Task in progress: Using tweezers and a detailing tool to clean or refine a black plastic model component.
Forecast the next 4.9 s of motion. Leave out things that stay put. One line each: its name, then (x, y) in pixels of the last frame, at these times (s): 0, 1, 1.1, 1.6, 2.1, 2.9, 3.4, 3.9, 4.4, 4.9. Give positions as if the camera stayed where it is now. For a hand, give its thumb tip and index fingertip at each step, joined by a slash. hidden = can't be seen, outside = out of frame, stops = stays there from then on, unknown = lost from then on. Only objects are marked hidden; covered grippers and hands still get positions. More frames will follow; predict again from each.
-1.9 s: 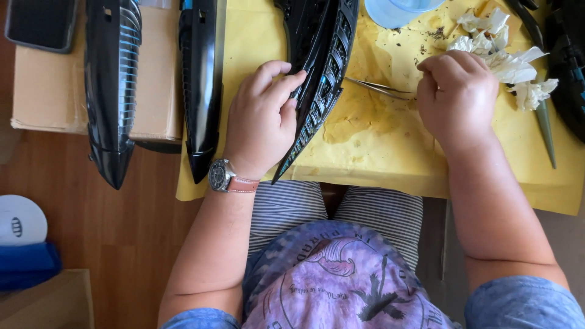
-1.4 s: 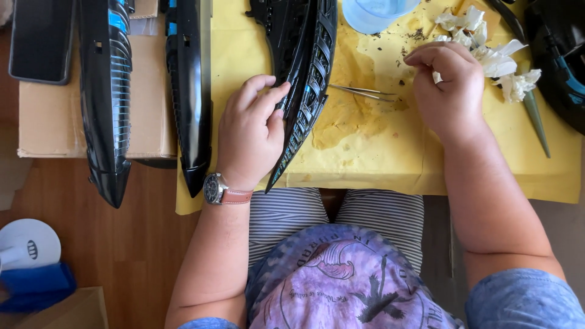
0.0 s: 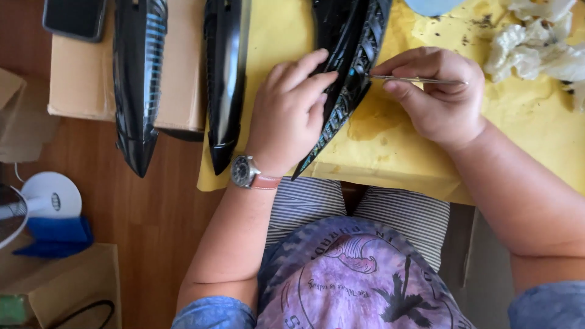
metal tweezers: (417, 80) (390, 86) (390, 85) (385, 92) (389, 97) (384, 98) (391, 87) (402, 122) (375, 111) (370, 114)
right hand: (385, 84)/(399, 80) (365, 81)/(375, 83) (365, 80)/(374, 82) (362, 84)/(373, 85) (368, 87)/(379, 92) (362, 91)/(373, 93) (372, 90)/(379, 87) (396, 111)/(402, 116) (373, 103)/(370, 97) (370, 106)/(366, 102)

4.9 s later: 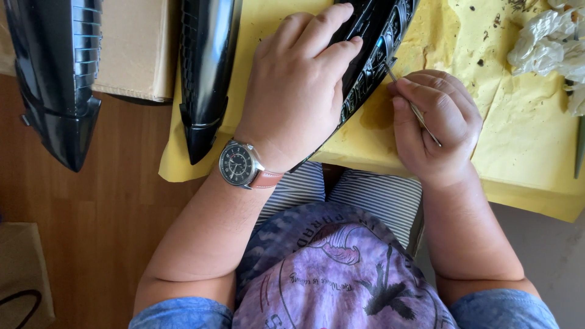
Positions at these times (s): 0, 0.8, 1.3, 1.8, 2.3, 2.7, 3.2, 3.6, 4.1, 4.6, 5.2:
metal tweezers: (412, 106) (413, 116) (420, 116) (416, 121) (420, 117) (439, 95) (433, 106) (432, 103) (438, 103) (434, 104) (438, 97)
left hand: (330, 67)/(355, 44) (330, 69)/(356, 44) (330, 67)/(356, 43) (331, 65)/(355, 43) (330, 68)/(357, 41) (329, 68)/(359, 41) (333, 63)/(361, 41) (331, 63)/(361, 42) (333, 62)/(362, 41) stops
right hand: (404, 93)/(400, 87) (400, 100)/(398, 96) (409, 102)/(405, 98) (403, 106)/(399, 100) (405, 103)/(402, 98) (423, 85)/(418, 78) (416, 91)/(413, 83) (413, 89)/(412, 81) (417, 91)/(414, 83) (416, 93)/(412, 85) (421, 87)/(418, 74)

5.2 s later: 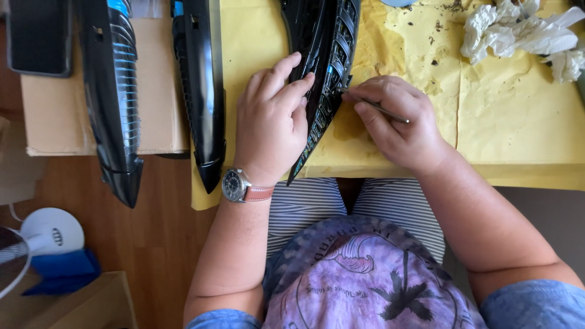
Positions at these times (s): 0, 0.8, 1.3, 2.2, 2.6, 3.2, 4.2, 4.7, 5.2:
metal tweezers: (374, 105) (458, 124) (379, 93) (375, 91) (373, 92) (370, 92) (370, 88) (372, 90) (370, 81)
left hand: (295, 98)/(312, 77) (308, 94)/(315, 60) stops
right hand: (358, 101)/(352, 92) (462, 123)/(465, 120) (383, 99)/(386, 106) (378, 93)/(383, 104) (375, 93)/(375, 95) (372, 92)/(369, 89) (373, 88)/(374, 86) (374, 90)/(375, 89) (373, 85)/(373, 79)

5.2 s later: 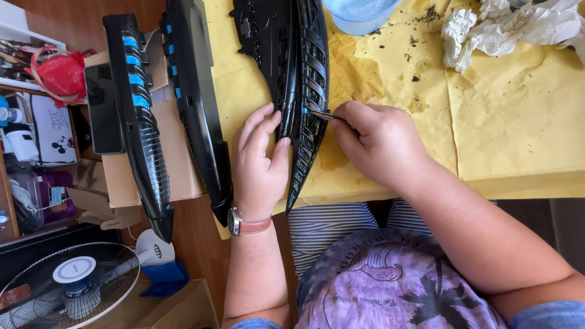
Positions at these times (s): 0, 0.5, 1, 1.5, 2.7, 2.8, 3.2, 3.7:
metal tweezers: (336, 119) (337, 121) (334, 126) (335, 123) (335, 130) (337, 125) (335, 125) (333, 131)
right hand: (340, 122)/(338, 117) (338, 124)/(338, 119) (338, 128)/(333, 126) (340, 126)/(337, 120) (339, 133)/(330, 123) (340, 129)/(332, 119) (339, 129)/(333, 119) (336, 135)/(328, 124)

